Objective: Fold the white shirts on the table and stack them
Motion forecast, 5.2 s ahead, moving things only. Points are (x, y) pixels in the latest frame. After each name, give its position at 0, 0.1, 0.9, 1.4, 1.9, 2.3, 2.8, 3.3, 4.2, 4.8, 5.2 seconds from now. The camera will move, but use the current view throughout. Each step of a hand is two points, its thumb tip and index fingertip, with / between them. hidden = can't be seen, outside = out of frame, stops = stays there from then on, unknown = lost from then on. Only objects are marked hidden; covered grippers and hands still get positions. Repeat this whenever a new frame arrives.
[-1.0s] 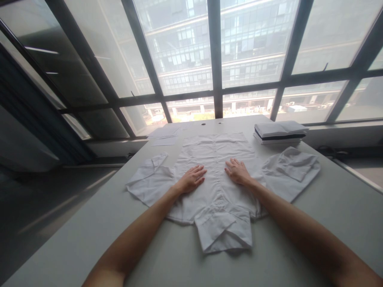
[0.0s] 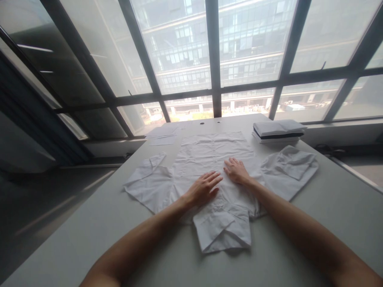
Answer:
left hand: (217, 189)/(224, 180) (218, 188)/(223, 180) (213, 183)/(217, 175) (213, 181)/(216, 175) (212, 181)/(216, 175) (212, 182)/(216, 175) (212, 182)/(216, 175) (212, 182)/(215, 175) (212, 185)/(216, 176) stops

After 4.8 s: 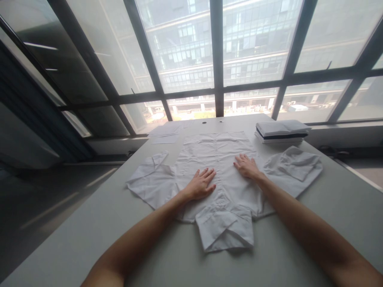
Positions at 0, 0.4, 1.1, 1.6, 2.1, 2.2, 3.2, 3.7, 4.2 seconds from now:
left hand: (215, 185)/(217, 173) (215, 185)/(217, 173) (194, 171)/(191, 165) (194, 183)/(194, 172) (206, 147)/(212, 145) (208, 148)/(215, 146) (203, 159)/(204, 154) (202, 138)/(206, 137) (190, 140)/(195, 139)
right hand: (234, 163)/(235, 157) (241, 159)/(243, 154) (236, 161)/(238, 157) (239, 170)/(241, 163) unknown

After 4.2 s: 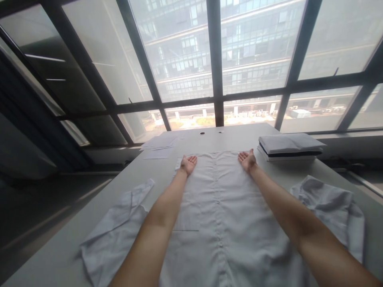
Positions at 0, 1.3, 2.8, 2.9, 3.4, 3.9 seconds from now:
left hand: (185, 156)/(191, 154) (204, 162)/(210, 160) (202, 210)/(204, 195) (202, 205)/(203, 191) (198, 198)/(200, 187) (187, 191)/(187, 182)
right hand: (251, 151)/(241, 149) (226, 160)/(215, 160) (234, 201)/(231, 188) (233, 196)/(230, 184) (237, 193)/(233, 181) (241, 192)/(239, 181)

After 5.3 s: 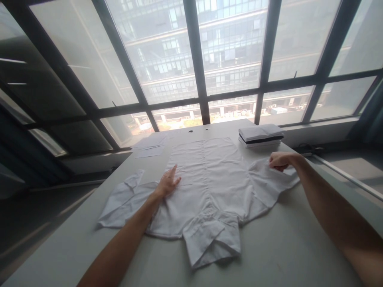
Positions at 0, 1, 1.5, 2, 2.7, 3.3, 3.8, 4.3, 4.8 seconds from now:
left hand: (180, 177)/(177, 166) (215, 174)/(216, 168) (186, 154)/(186, 154) (176, 154)/(174, 153) (176, 149)/(172, 150) (178, 158)/(174, 152) (201, 164)/(199, 158) stops
right hand: (269, 169)/(275, 169) (235, 150)/(234, 153) unknown

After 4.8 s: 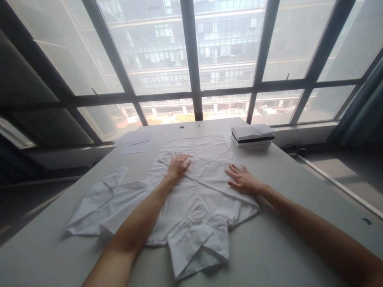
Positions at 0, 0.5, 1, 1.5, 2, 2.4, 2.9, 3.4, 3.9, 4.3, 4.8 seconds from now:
left hand: (189, 161)/(189, 155) (190, 163)/(188, 158) (190, 163)/(188, 157) (193, 167)/(192, 160) (184, 162)/(178, 157) (174, 161)/(175, 157) (171, 163)/(174, 155) (181, 157)/(184, 153) (187, 163)/(186, 158) (205, 173)/(207, 166) (188, 162)/(188, 157)
right hand: (227, 184)/(225, 171) (238, 167)/(234, 164) (239, 165)/(235, 164) (234, 172)/(230, 164) (227, 184)/(223, 175) (229, 178)/(223, 174) (251, 158)/(241, 160) (248, 160)/(240, 160) (226, 185)/(222, 174) (226, 185)/(222, 174) (223, 182)/(219, 173)

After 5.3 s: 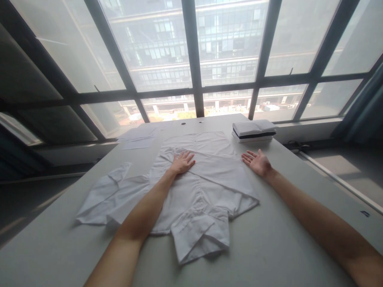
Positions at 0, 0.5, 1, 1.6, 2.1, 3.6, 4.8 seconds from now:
left hand: (195, 161)/(194, 155) (195, 161)/(193, 155) (194, 161)/(193, 155) (191, 157)/(191, 153) (192, 159)/(190, 154) (194, 158)/(190, 153) (186, 158)/(182, 153)
right hand: (258, 150)/(247, 149) (239, 163)/(229, 175) (240, 173)/(228, 175) (235, 164)/(229, 163) stops

